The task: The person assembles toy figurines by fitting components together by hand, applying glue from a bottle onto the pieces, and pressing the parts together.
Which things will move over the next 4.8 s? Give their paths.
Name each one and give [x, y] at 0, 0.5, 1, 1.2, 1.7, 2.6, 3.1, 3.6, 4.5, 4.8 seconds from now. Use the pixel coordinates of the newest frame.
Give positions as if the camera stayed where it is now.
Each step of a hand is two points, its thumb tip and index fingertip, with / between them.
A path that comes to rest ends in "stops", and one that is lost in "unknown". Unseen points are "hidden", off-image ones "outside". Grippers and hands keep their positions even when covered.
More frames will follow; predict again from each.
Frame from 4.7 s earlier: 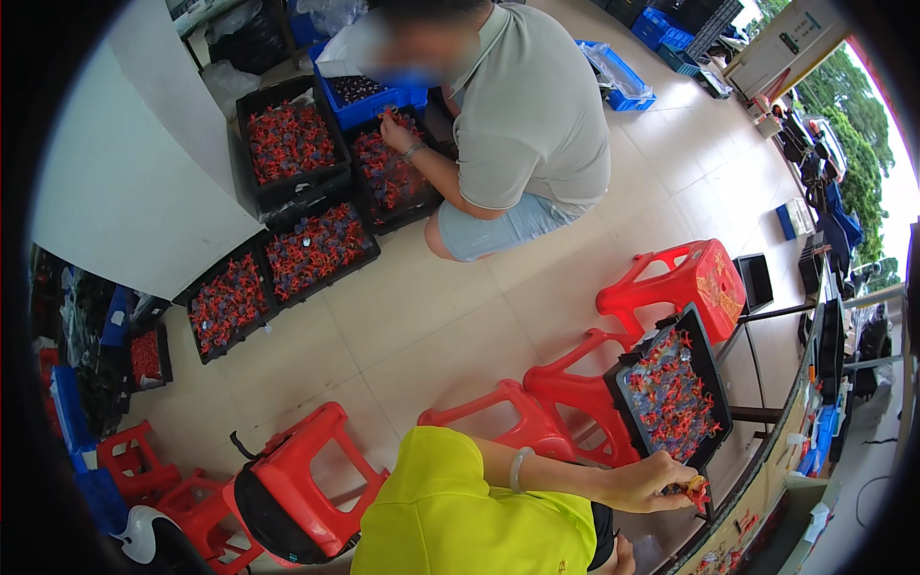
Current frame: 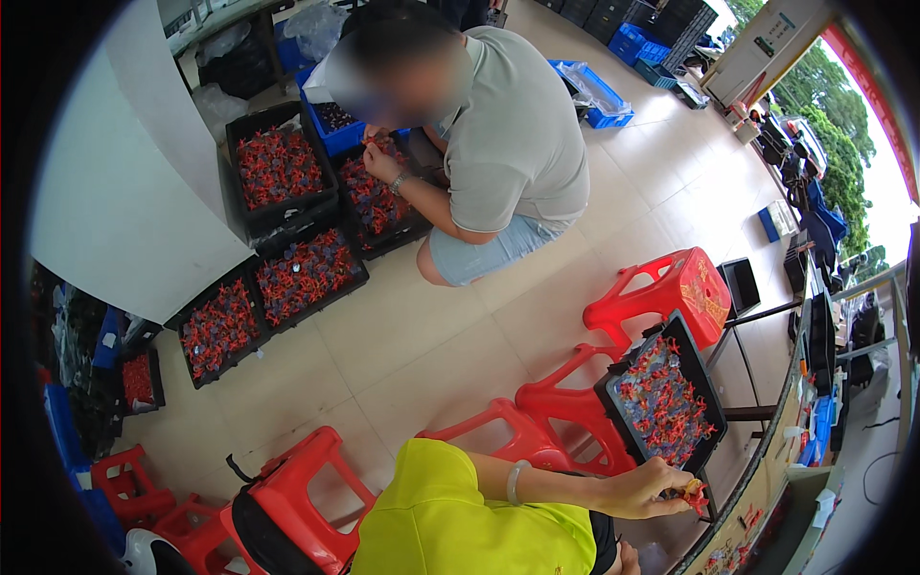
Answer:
red horse figurine on gold and blue base: [693, 496] [693, 501] [714, 508] [725, 507] [709, 532] [712, 515] [713, 511] stops
left hand: [688, 507]/[692, 499] [684, 511]/[694, 501] [705, 518]/[717, 507] [718, 516]/[726, 506] [700, 537]/[703, 532] [707, 523]/[702, 515] stops

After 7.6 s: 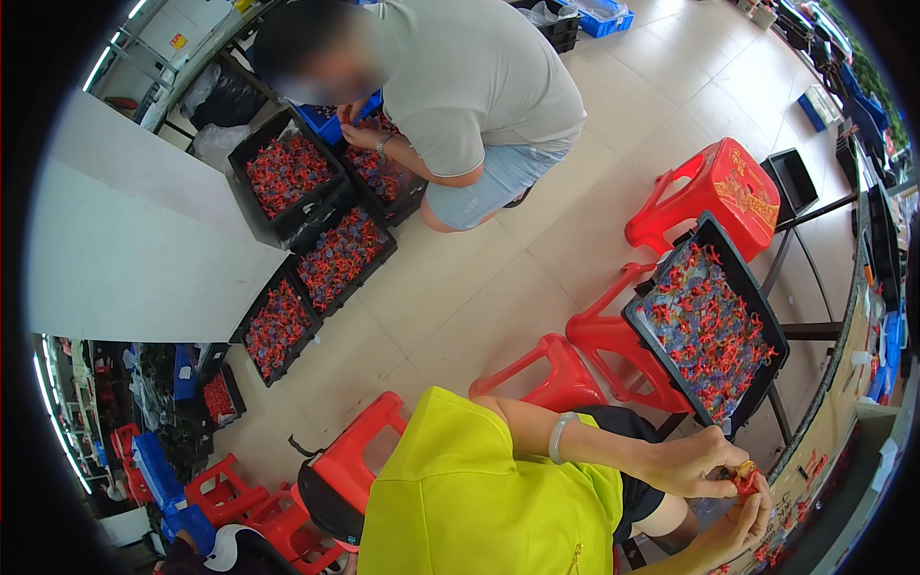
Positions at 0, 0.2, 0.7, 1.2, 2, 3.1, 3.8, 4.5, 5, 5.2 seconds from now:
red horse figurine on gold and blue base: hidden hidden hidden hidden hidden [750, 402] [761, 425] [750, 518] [743, 530] [740, 536]
red horse figurine on gold and blue base: hidden hidden hidden hidden hidden [759, 384] [777, 405] [759, 473] [749, 508] [749, 515]
red horse figurine on gold and blue base: hidden hidden hidden hidden hidden [730, 400] [755, 412] [749, 468] [738, 509] [740, 515]
left hand: [730, 492]/[728, 480] [729, 492]/[728, 480] [729, 495]/[726, 483] [730, 493]/[727, 480] [703, 335]/[713, 313] [741, 346]/[768, 342] [780, 371]/[792, 377] [773, 453]/[780, 453] [759, 508]/[756, 507] [761, 511]/[757, 513]

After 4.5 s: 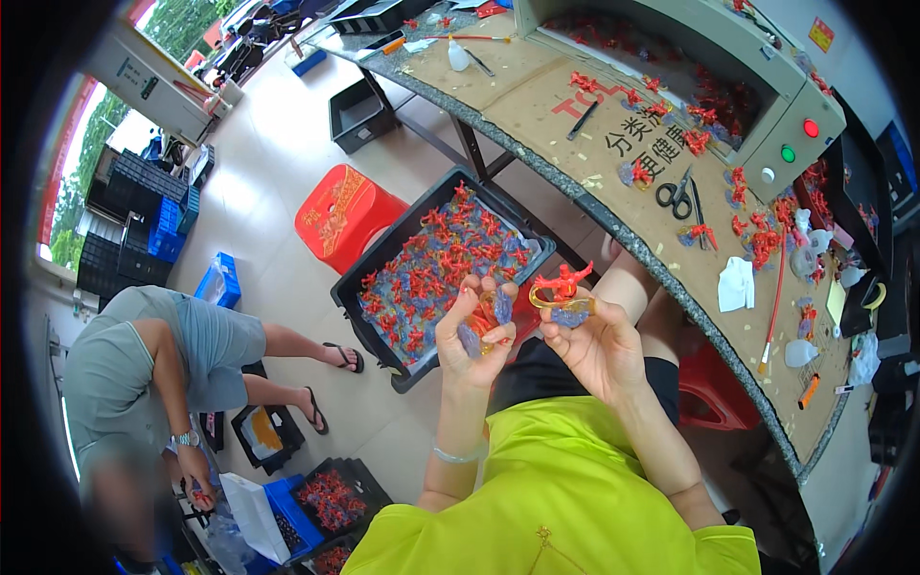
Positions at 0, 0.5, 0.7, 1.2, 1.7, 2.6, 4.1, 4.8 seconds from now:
red horse figurine on gold and blue base: [563, 295] [596, 281] [611, 276] [639, 262] [669, 269] [657, 264] [675, 283] [694, 291]
red horse figurine on gold and blue base: [493, 303] [553, 293] [569, 284] [586, 259] [605, 248] [619, 249] [654, 252] [678, 257]
red horse figurine on gold and blue base: [476, 332] [542, 323] [556, 311] [565, 279] [582, 276] [591, 273] [618, 251] [635, 249]
left hand: [465, 292]/[468, 278] [556, 274]/[561, 271] [567, 263]/[576, 260] [568, 238]/[589, 230] [578, 230]/[601, 219] [594, 236]/[619, 212] [636, 281]/[619, 231] [649, 287]/[627, 219]
right hand: [603, 297]/[564, 283] [635, 286]/[599, 278] [644, 280]/[609, 273] [660, 266]/[628, 256] [685, 261]/[656, 262] [623, 270]/[628, 235] [669, 267]/[656, 264] [690, 276]/[675, 259]

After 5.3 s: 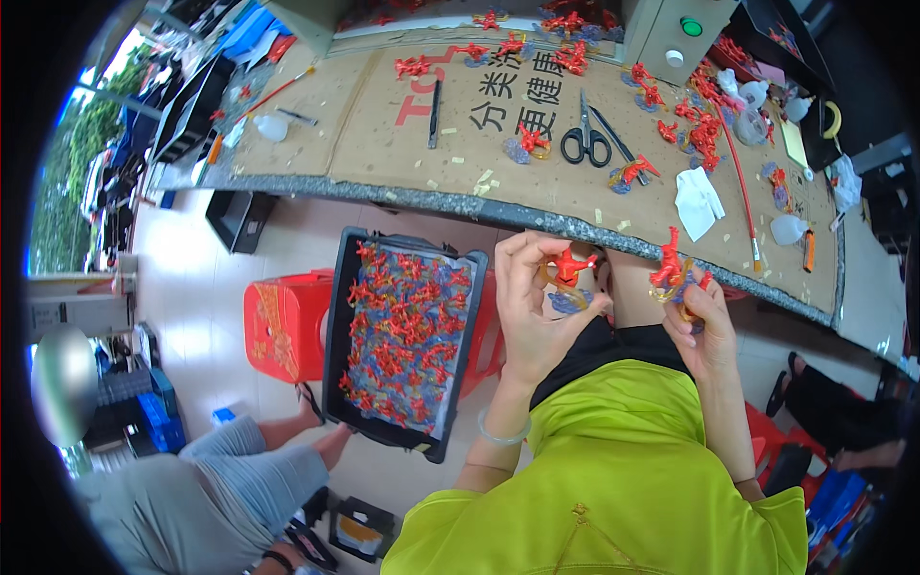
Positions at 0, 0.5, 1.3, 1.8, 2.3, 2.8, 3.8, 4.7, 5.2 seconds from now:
red horse figurine on gold and blue base: [696, 299] [732, 353] [756, 396] [748, 383] [738, 367] [754, 345] [757, 345] [752, 353] [750, 351]
red horse figurine on gold and blue base: [671, 270] [715, 319] [742, 363] [691, 383] [682, 349] [696, 332] stops
red horse figurine on gold and blue base: [569, 280] [617, 260] [712, 368] [662, 376] [665, 336] [688, 317] stops
left hand: [611, 298]/[563, 242] [637, 288]/[626, 225] [728, 380]/[721, 337] [678, 397]/[670, 338] [674, 351]/[669, 308] [693, 334]/[687, 294] stops
right hand: [692, 287]/[670, 260] [710, 343]/[724, 310] [737, 381]/[764, 364] [684, 410]/[690, 400] [718, 373]/[728, 332] [775, 359]/[752, 307] [775, 370]/[751, 310] [740, 382]/[752, 308] [720, 362]/[762, 323]

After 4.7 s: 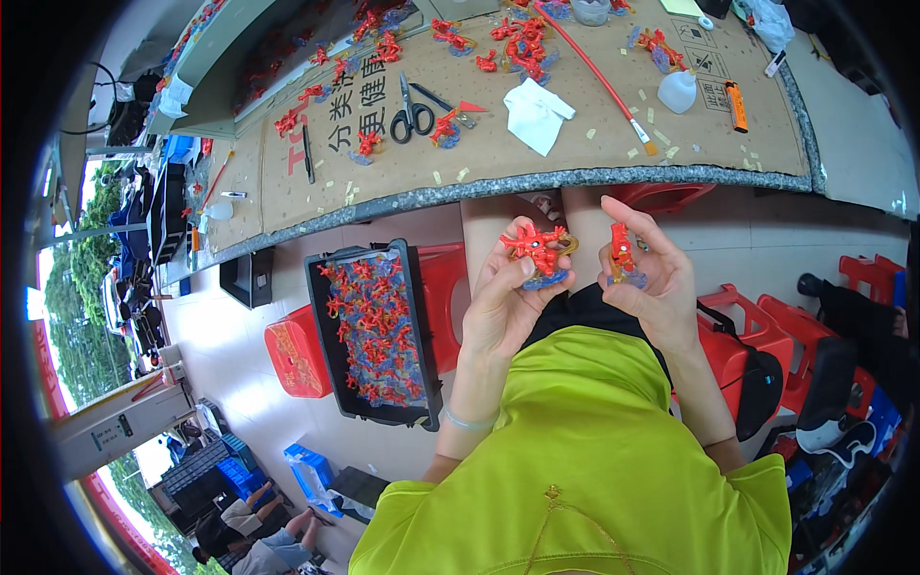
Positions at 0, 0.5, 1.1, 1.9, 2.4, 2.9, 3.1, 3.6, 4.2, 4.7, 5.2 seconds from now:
red horse figurine on gold and blue base: [621, 257] [628, 254] [630, 256] [630, 255] [635, 259] [630, 255] [626, 253] [625, 252] [624, 252] [640, 254] [632, 257]
red horse figurine on gold and blue base: [542, 257] [542, 257] [545, 256] [549, 259] [555, 259] [557, 259] [558, 260] [558, 259] [557, 259] [561, 261] [567, 265]
red horse figurine on gold and blue base: [522, 246] [524, 244] [527, 242] [532, 244] [538, 244] [540, 244] [541, 245] [541, 244] [538, 245] [541, 249] [529, 266]
left hand: [526, 261]/[526, 221] [522, 261]/[525, 223] [523, 260]/[527, 223] [535, 265]/[534, 227] [540, 265]/[540, 225] [544, 268]/[543, 228] [544, 267]/[543, 228] [544, 265]/[541, 227] [542, 265]/[540, 227] [548, 267]/[543, 230] [564, 277]/[538, 236]
right hand: [603, 297]/[613, 202] [588, 277]/[631, 215] [582, 287]/[631, 218] [594, 308]/[628, 225] [596, 306]/[632, 234] [586, 305]/[627, 225] [584, 304]/[623, 223] [580, 304]/[625, 217] [581, 303]/[621, 220] [609, 295]/[627, 224] [616, 235]/[608, 226]

